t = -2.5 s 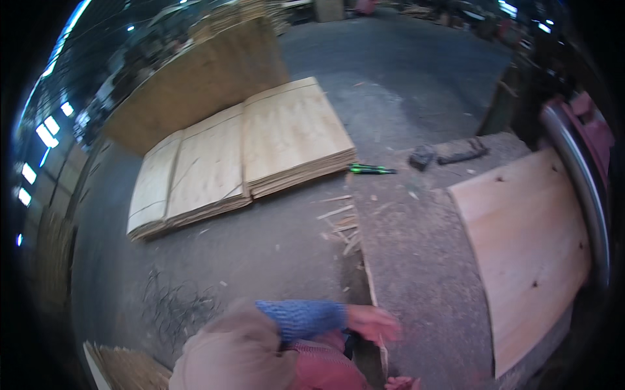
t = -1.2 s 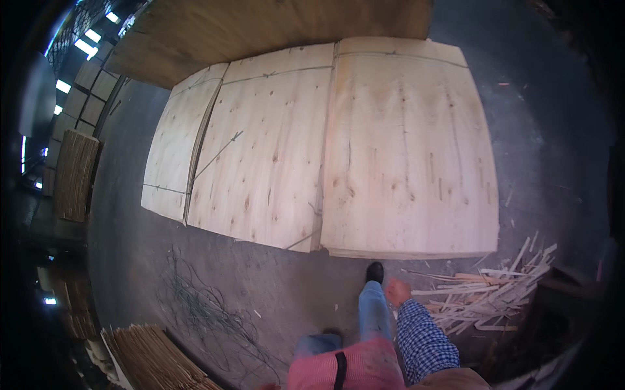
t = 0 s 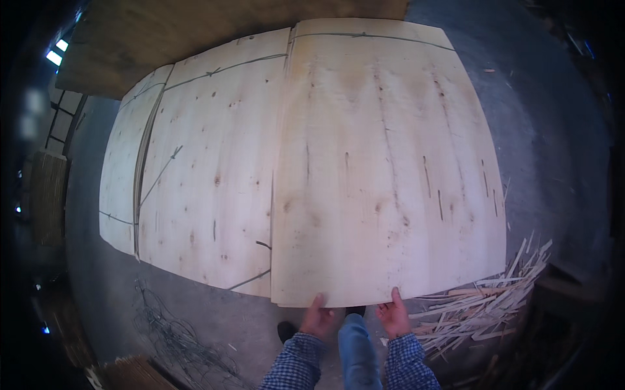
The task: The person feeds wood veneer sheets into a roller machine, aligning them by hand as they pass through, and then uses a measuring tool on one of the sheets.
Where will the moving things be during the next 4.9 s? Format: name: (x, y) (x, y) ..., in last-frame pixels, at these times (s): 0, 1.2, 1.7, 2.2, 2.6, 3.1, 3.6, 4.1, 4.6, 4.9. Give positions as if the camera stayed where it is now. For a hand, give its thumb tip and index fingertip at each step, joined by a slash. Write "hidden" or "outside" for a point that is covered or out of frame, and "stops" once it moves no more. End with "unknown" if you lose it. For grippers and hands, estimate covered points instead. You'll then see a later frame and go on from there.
bundle of pale veneer sheets with dark streaks: (386, 166) (355, 341) (399, 372) (399, 372) (376, 364) outside outside outside hidden hidden
left hand: (318, 295)/(328, 292) outside outside (251, 347)/(251, 342) (253, 333)/(261, 331) (257, 361)/(259, 356) (261, 377)/(255, 368) (263, 374)/(257, 368) outside outside
right hand: (398, 289)/(388, 289) outside outside (435, 361)/(443, 357) (445, 337)/(443, 334) (444, 344)/(443, 344) (440, 345)/(440, 344) (414, 378)/(415, 372) outside outside

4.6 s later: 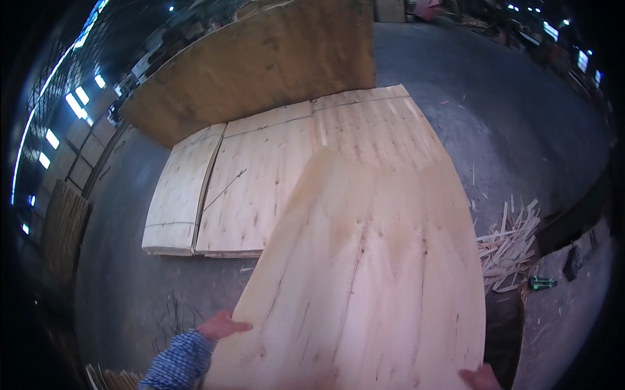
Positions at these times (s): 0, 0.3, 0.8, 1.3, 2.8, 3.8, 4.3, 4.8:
bundle of pale veneer sheets with dark streaks: (366, 278) (345, 299) outside hidden hidden hidden hidden hidden
left hand: (250, 326)/(248, 321) (254, 335)/(251, 334) (260, 347)/(251, 338) (210, 334)/(216, 314) (538, 334)/(531, 322) (280, 385)/(285, 386) (237, 336)/(243, 338) (235, 379)/(237, 384)
right hand: (462, 374)/(461, 369) (464, 388)/(463, 387) outside unknown

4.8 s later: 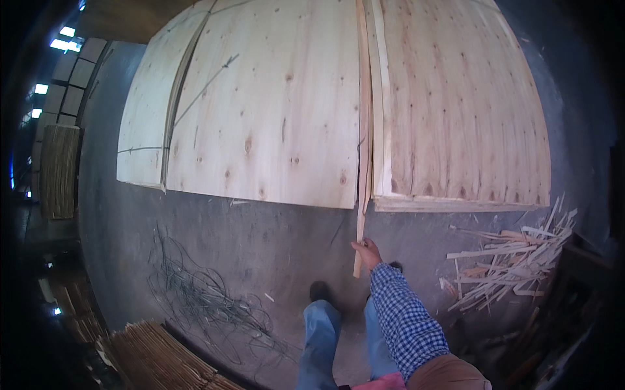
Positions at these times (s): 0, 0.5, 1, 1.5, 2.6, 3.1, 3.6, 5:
long thin veneer strip: (365, 136) (401, 181) (437, 349) (404, 219) (459, 91) (445, 125) (558, 230) (540, 229)
left hand: outside (249, 357)/(257, 358) (366, 311)/(367, 310) (460, 264)/(457, 259) (471, 180)/(458, 181) (517, 184)/(513, 192) (557, 280)/(545, 279) (328, 253)/(331, 256)
right hand: (354, 243)/(359, 241) (391, 356)/(383, 350) outside outside unknown

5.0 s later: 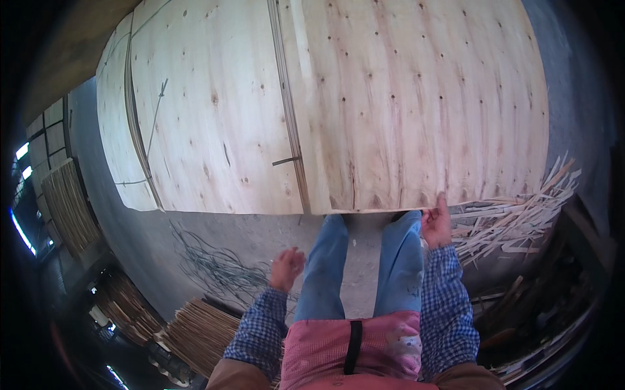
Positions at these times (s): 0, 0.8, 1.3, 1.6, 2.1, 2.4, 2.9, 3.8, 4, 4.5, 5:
bundle of veneer sheets speckled with small knots: (425, 102) (443, 74) (406, 222) (422, 239) (475, 268) (471, 287) (410, 357) outside outside outside outside
left hand: (292, 250)/(297, 247) (319, 218)/(330, 211) (253, 323)/(280, 311) (305, 321)/(326, 312) (417, 309)/(411, 292) (404, 292)/(393, 271) (357, 303)/(365, 296) (403, 379)/(400, 371) outside/(405, 384) outside/(440, 387) (463, 386)/(459, 382)
right hand: (443, 196)/(433, 198) (458, 219)/(445, 211) (378, 316)/(366, 311) (354, 321)/(363, 307) (385, 314)/(393, 302) (401, 329)/(399, 315) outside/(306, 384) outside outside/(290, 389) outside outside

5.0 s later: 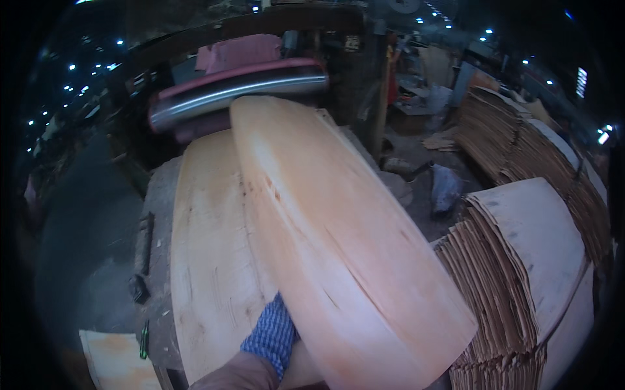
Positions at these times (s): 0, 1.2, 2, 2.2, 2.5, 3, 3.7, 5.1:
bundle of veneer sheets speckled with small knots: (342, 244) (318, 264) (359, 259) (350, 252) (287, 204) (273, 161) (272, 128) hidden
veneer sheet with a row of large knots: hidden hidden hidden hidden (315, 344) (301, 256) (296, 249) (292, 147)
left hand: (300, 255)/(313, 255) (295, 369)/(305, 367) (279, 372)/(287, 364) (287, 384)/(289, 373) (254, 304)/(259, 300) (247, 248)/(255, 250) (265, 368)/(266, 353) (261, 294)/(263, 292)
right hand: outside/(398, 378) (421, 292)/(425, 281) (436, 275)/(425, 263) (440, 266)/(426, 258) (408, 255)/(410, 243) (426, 291)/(429, 279) (428, 286)/(416, 288) (431, 290)/(433, 278)

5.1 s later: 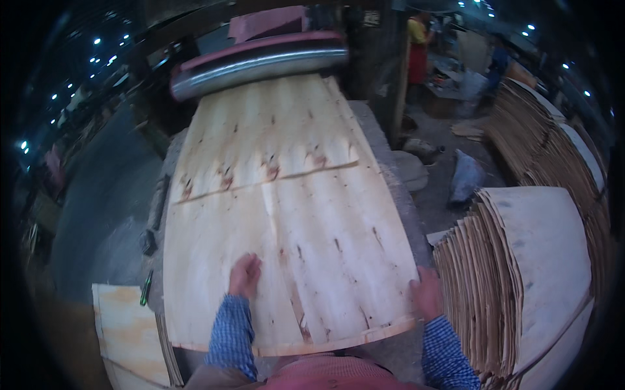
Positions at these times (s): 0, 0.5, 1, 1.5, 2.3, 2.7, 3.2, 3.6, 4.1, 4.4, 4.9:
wide pale veneer piece: (225, 239) (219, 246) (218, 251) (220, 240) (216, 199) (218, 198) (224, 224) (270, 233) (303, 227) (297, 236) (255, 189)
narrow pale veneer piece: (342, 239) (338, 219) (335, 225) (317, 220) (306, 168) (304, 147) (257, 122) (257, 122) (257, 122) hidden hidden
left hand: (249, 256)/(252, 254) (250, 339)/(278, 331) (239, 344)/(247, 345) (225, 332)/(235, 322) (225, 277)/(226, 276) (226, 275)/(223, 270) (252, 323)/(271, 314) (219, 320)/(235, 307) (304, 301)/(286, 275) (267, 304)/(259, 274) (187, 289)/(192, 284)
right hand: (414, 283)/(420, 271) (427, 265)/(414, 257) (435, 271)/(427, 261) (402, 284)/(397, 274) (387, 236)/(383, 228) (370, 197)/(369, 192) (289, 239)/(289, 232) (377, 258)/(374, 250) (375, 278)/(374, 269) (381, 291)/(379, 285) (327, 248)/(327, 246)

